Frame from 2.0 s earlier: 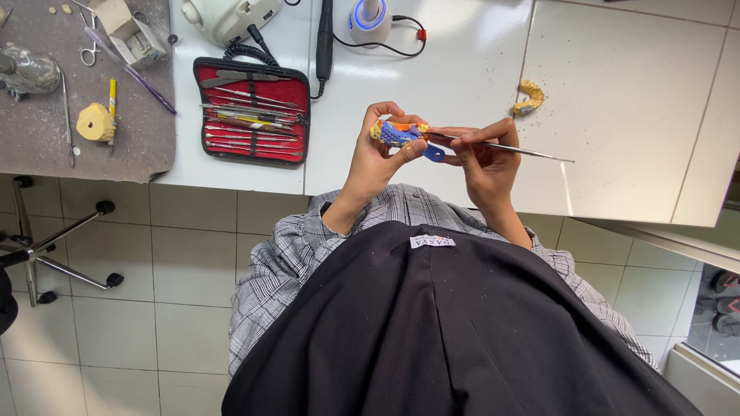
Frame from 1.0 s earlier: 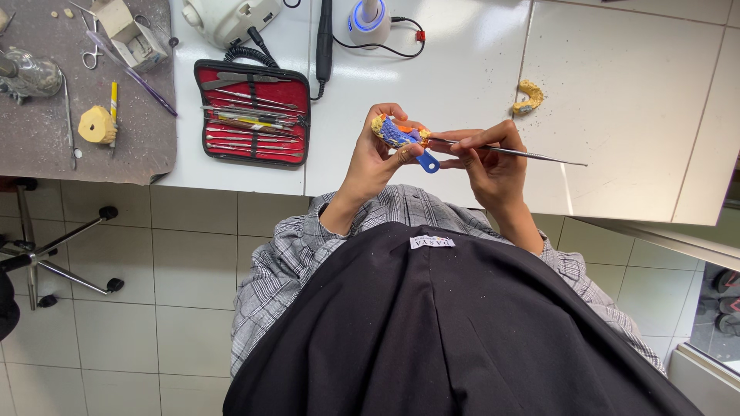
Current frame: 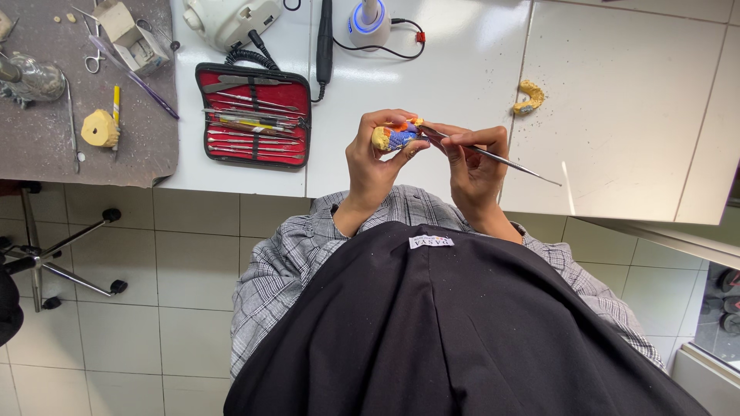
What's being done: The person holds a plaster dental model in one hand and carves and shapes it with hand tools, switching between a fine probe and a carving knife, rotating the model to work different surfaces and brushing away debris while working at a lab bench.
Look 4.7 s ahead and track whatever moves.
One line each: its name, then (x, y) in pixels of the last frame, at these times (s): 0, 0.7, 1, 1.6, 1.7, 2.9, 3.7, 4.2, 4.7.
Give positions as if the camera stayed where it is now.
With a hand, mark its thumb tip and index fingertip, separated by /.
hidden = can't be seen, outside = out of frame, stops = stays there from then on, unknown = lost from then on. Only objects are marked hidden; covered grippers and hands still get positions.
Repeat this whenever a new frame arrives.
yellow plaster dental model in blue impression tray: (395, 136) (363, 137) (362, 139) (366, 131) (372, 127) (367, 24) outside (378, 78) (386, 50)
thin double-ended metal carving tool: (489, 155) (462, 142) (470, 137) (476, 123) (482, 112) outside (469, 73) (520, 65) (602, 110)
left hand: (425, 150)/(402, 123) (394, 147)/(369, 116) (395, 149)/(369, 116) (398, 138)/(372, 107) (403, 134)/(379, 103) (373, 39)/outside outside/(339, 11) (341, 50)/(405, 51) (362, 45)/(410, 17)
right hand: (447, 144)/(461, 140) (418, 134)/(435, 129) (424, 131)/(441, 125) (420, 115)/(439, 110) (427, 108)/(445, 105) outside outside/(364, 10) (504, 57)/(485, 37) (469, 71)/(527, 62)

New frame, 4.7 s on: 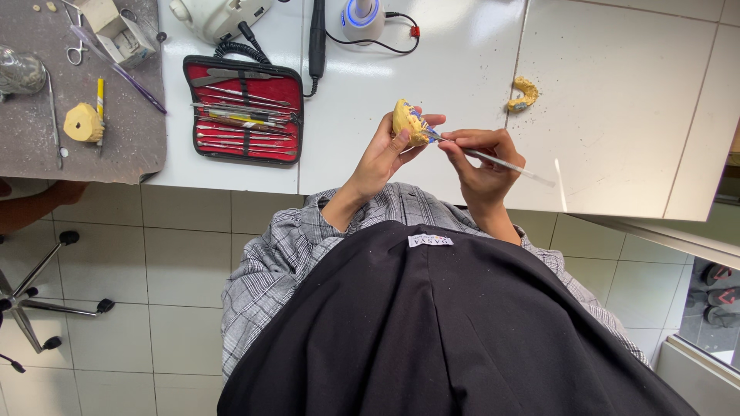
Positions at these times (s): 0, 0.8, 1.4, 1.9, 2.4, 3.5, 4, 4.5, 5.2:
yellow plaster dental model in blue impression tray: (409, 125) (424, 139) (428, 137) (431, 140) (425, 137) (432, 133) (440, 136) (437, 140) (431, 140)
thin double-ended metal carving tool: (491, 159) (478, 172) (471, 179) (469, 180) (463, 179) (462, 183) (483, 175) (483, 177) (464, 185)
left hand: (401, 126)/(420, 108) (420, 144)/(428, 124) (427, 144)/(435, 127) (431, 144)/(437, 131) (427, 142)/(431, 131) (435, 139)/(437, 126) (440, 144)/(441, 129) (440, 150)/(440, 133) (439, 151)/(430, 134)
right hand: (444, 141)/(465, 140) (447, 157)/(461, 153) (446, 160)/(464, 162) (449, 161)/(464, 166) (443, 156)/(456, 164) (444, 156)/(454, 166) (463, 151)/(479, 159) (461, 157)/(476, 164) (448, 159)/(461, 168)

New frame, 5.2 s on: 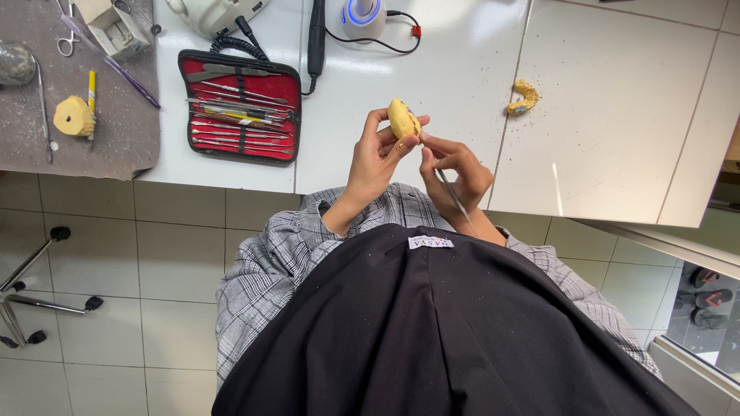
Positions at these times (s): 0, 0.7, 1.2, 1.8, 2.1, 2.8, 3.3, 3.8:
yellow plaster dental model in blue impression tray: (404, 121) (387, 127) (383, 133) (382, 126) (381, 115) (386, 113) (396, 108) (390, 102)
thin double-ended metal carving tool: (444, 181) (447, 183) (455, 189) (446, 187) (443, 175) (447, 166) (453, 146) (444, 83)
left hand: (412, 136)/(403, 115) (389, 135)/(390, 121) (390, 144)/(384, 125) (379, 128)/(385, 117) (378, 122)/(385, 108) (387, 123)/(391, 100) (395, 120)/(393, 93) (382, 97)/(392, 88)
right hand: (424, 147)/(440, 159) (416, 155)/(435, 161) (417, 159)/(438, 166) (411, 154)/(429, 164) (410, 147)/(430, 153) (411, 132)/(431, 137) (416, 109)/(436, 115) (415, 68)/(436, 73)

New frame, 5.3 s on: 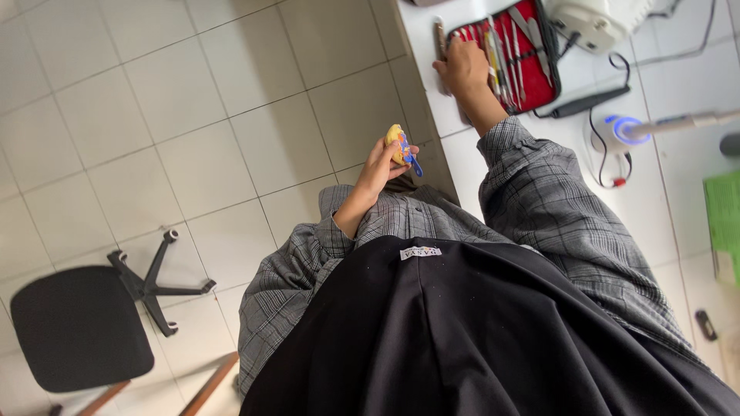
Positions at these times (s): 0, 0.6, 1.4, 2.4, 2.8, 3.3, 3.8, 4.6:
yellow plaster dental model in blue impression tray: (399, 146) (417, 143) (528, 241) (536, 231) (539, 232) (546, 249) (541, 235) (538, 240)
wooden-handled plaster knife: (441, 49) (479, 102) (561, 311) (555, 300) (553, 293) (567, 302) (560, 321) (554, 310)
left hand: (398, 132)/(409, 125) (415, 132)/(432, 129) (536, 236)/(538, 239) (537, 234)/(542, 219) (539, 241)/(537, 218) (544, 257)/(546, 231) (546, 241)/(543, 219) (540, 252)/(548, 236)
right hand: (420, 56)/(443, 45) (466, 104)/(481, 95) (547, 282)/(555, 285) (545, 267)/(554, 276) (546, 263)/(554, 270) (561, 267)/(569, 275) (557, 281)/(567, 292) (551, 275)/(562, 283)

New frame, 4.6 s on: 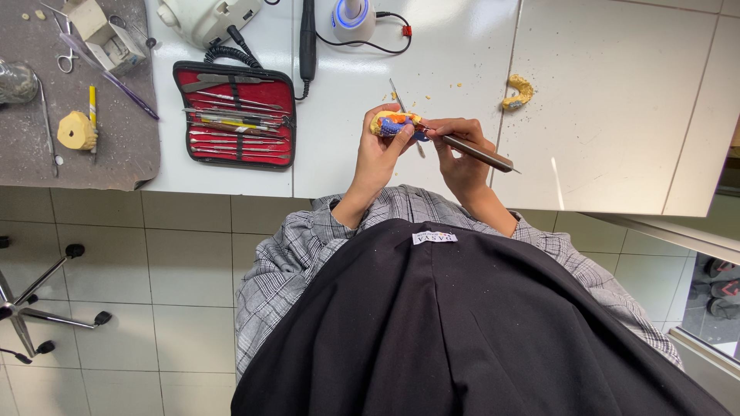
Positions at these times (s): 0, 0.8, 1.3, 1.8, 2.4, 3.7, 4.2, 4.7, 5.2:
wooden-handled plaster knife: (468, 148) (454, 134) (511, 108) (478, 150) (445, 143) (450, 152) (432, 172) (450, 148) (460, 134)
left hand: (407, 129)/(398, 109) (402, 133)/(392, 119) (401, 125)/(411, 99) (405, 125)/(421, 104) (405, 112)/(406, 90) (400, 122)/(393, 97) (390, 119)/(382, 96) (389, 119)/(389, 90) (387, 111)/(386, 91)
right hand: (431, 133)/(442, 128) (416, 136)/(426, 134) (470, 102)/(477, 99) (437, 140)/(450, 129) (418, 123)/(422, 118) (414, 133)/(423, 128) (402, 135)/(409, 133) (411, 131)/(422, 126) (416, 120)/(430, 114)

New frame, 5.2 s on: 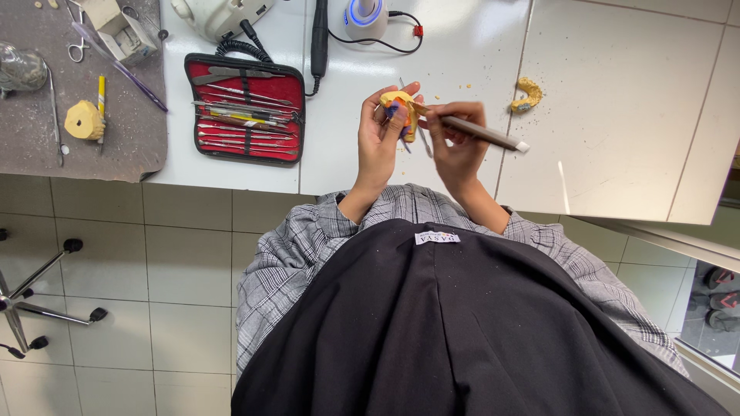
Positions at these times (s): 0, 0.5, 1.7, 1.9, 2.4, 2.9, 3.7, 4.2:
yellow plaster dental model in blue impression tray: (399, 112) (403, 118) (400, 127) (401, 120) (405, 121) (401, 131) (422, 128) (418, 131)
wooden-handled plaster knife: (469, 128) (463, 150) (507, 121) (497, 124) (494, 128) (486, 140) (514, 123) (497, 127)
left hand: (398, 108)/(396, 88) (407, 117)/(409, 94) (392, 113)/(407, 112) (385, 105)/(419, 107) (411, 127)/(412, 121) (407, 137)/(405, 137) (433, 136)/(424, 133) (431, 139)/(415, 125)
right hand: (426, 116)/(440, 110) (422, 129)/(431, 125) (468, 108)/(482, 105) (458, 113)/(469, 108) (449, 122)/(460, 115) (441, 136)/(451, 129) (467, 126)/(476, 119) (454, 133)/(457, 127)

